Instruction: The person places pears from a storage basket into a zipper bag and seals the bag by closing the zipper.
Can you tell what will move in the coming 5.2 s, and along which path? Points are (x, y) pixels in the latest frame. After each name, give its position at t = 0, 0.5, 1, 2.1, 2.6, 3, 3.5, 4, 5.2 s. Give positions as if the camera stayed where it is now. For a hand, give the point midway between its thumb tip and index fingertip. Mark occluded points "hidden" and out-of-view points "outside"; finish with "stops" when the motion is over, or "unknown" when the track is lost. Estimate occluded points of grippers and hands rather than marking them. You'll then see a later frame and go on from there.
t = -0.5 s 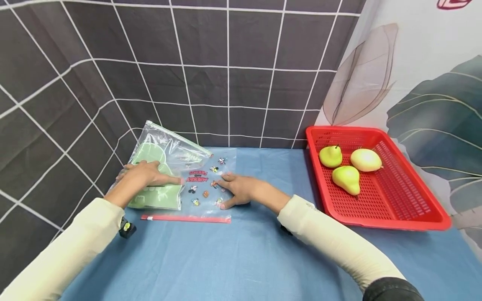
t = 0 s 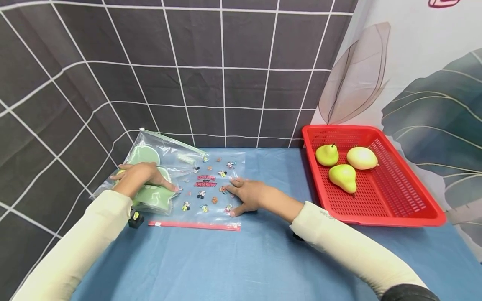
green cartoon zipper bag of pears: (152, 170) (149, 173) (147, 174) (131, 173) stops
clear Mickey bag with red zipper: (203, 186) (234, 189) (237, 189) (237, 189) (237, 189) (236, 189) (236, 188) stops
large green pear: (343, 177) (343, 177) (343, 177) (342, 178) (341, 177) (342, 178) (341, 178) (341, 179) (343, 158)
left hand: (162, 176) (162, 173) (164, 171) (243, 234) (242, 230) (243, 231) (239, 228) (237, 229) (247, 167)
right hand: (230, 200) (262, 203) (264, 191) (345, 172) (344, 176) (344, 177) (344, 178) (344, 178) (350, 156)

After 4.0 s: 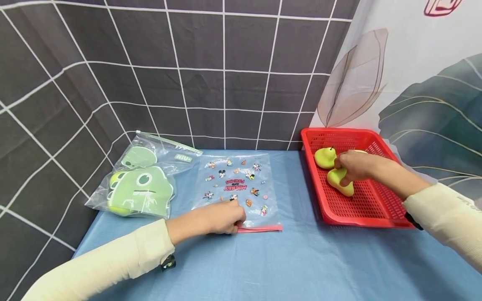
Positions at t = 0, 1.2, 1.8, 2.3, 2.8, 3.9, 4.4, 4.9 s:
clear Mickey bag with red zipper: (236, 189) (239, 187) (251, 173) (261, 175) (264, 175) (266, 176) (267, 171) (255, 171)
large green pear: (340, 181) (342, 160) (341, 144) (340, 138) (334, 122) (296, 89) (292, 113) (288, 128)
left hand: (237, 230) (249, 169) (255, 131) (261, 134) (264, 134) (269, 135) (267, 129) (270, 125)
right hand: (342, 180) (348, 159) (349, 144) (350, 137) (346, 123) (311, 90) (304, 113) (304, 123)

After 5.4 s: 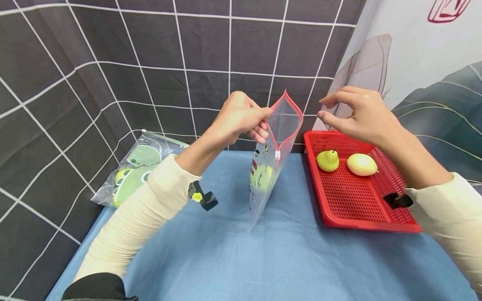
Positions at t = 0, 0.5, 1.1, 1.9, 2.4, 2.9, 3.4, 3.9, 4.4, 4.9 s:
small green pear: (328, 161) (328, 161) (328, 161) (326, 160) (329, 157) (333, 128) (322, 102) (291, 100) (287, 120) (256, 172)
left hand: (274, 120) (268, 125) (264, 128) (264, 132) (263, 133) (264, 132) stops
right hand: (326, 111) (332, 133) (335, 149) (332, 157) (337, 152) (345, 126) (338, 99) (311, 97) (302, 117) (296, 122)

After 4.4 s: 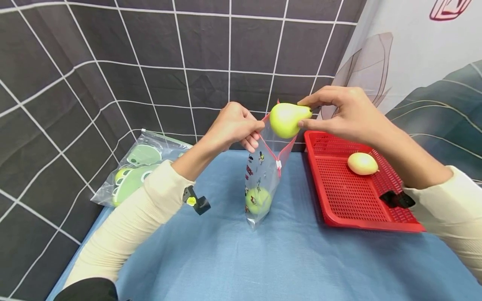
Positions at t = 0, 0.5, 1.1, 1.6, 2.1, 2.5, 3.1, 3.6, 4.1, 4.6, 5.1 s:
small green pear: (288, 120) (256, 173) stops
pale yellow pear: (362, 164) (362, 164) (362, 164) (362, 164) (362, 164) (363, 164) (361, 164) (361, 164) (361, 164) (358, 164) (354, 147)
right hand: (303, 116) (296, 121) (305, 120) (330, 129) (351, 152) (362, 159) (365, 163) (364, 163) (360, 165) (358, 165) (356, 146)

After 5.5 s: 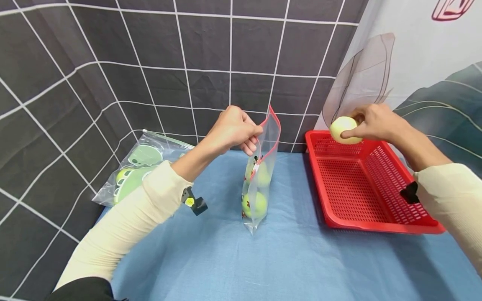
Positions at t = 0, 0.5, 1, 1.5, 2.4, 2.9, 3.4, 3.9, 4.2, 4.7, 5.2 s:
pale yellow pear: (346, 130) (329, 113) (304, 105) (279, 112) (275, 139) (249, 180) stops
left hand: (262, 134) (261, 134) (264, 134) (263, 134) (260, 136) (262, 138) (261, 138) (257, 134) (260, 136) (251, 135) (232, 132)
right hand: (350, 128) (335, 110) (311, 102) (286, 108) (279, 131) (283, 123) (290, 127) (284, 179) (270, 189) (269, 182) (290, 149)

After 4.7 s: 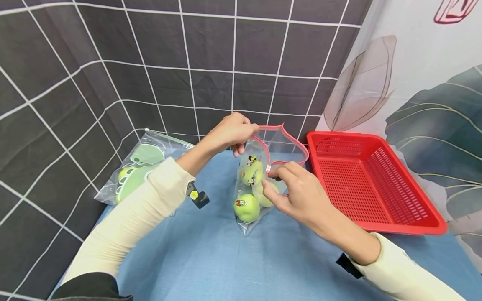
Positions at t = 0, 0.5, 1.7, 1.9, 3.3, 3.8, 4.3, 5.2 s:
clear Mickey bag with red zipper: (261, 176) (254, 168) (247, 167) (248, 165) (249, 171) (250, 176) stops
left hand: (254, 135) (235, 132) (226, 138) (223, 137) (248, 127) (281, 151) (281, 153) (273, 153)
right hand: (272, 181) (292, 149) (283, 135) (284, 131) (289, 146) (290, 153) stops

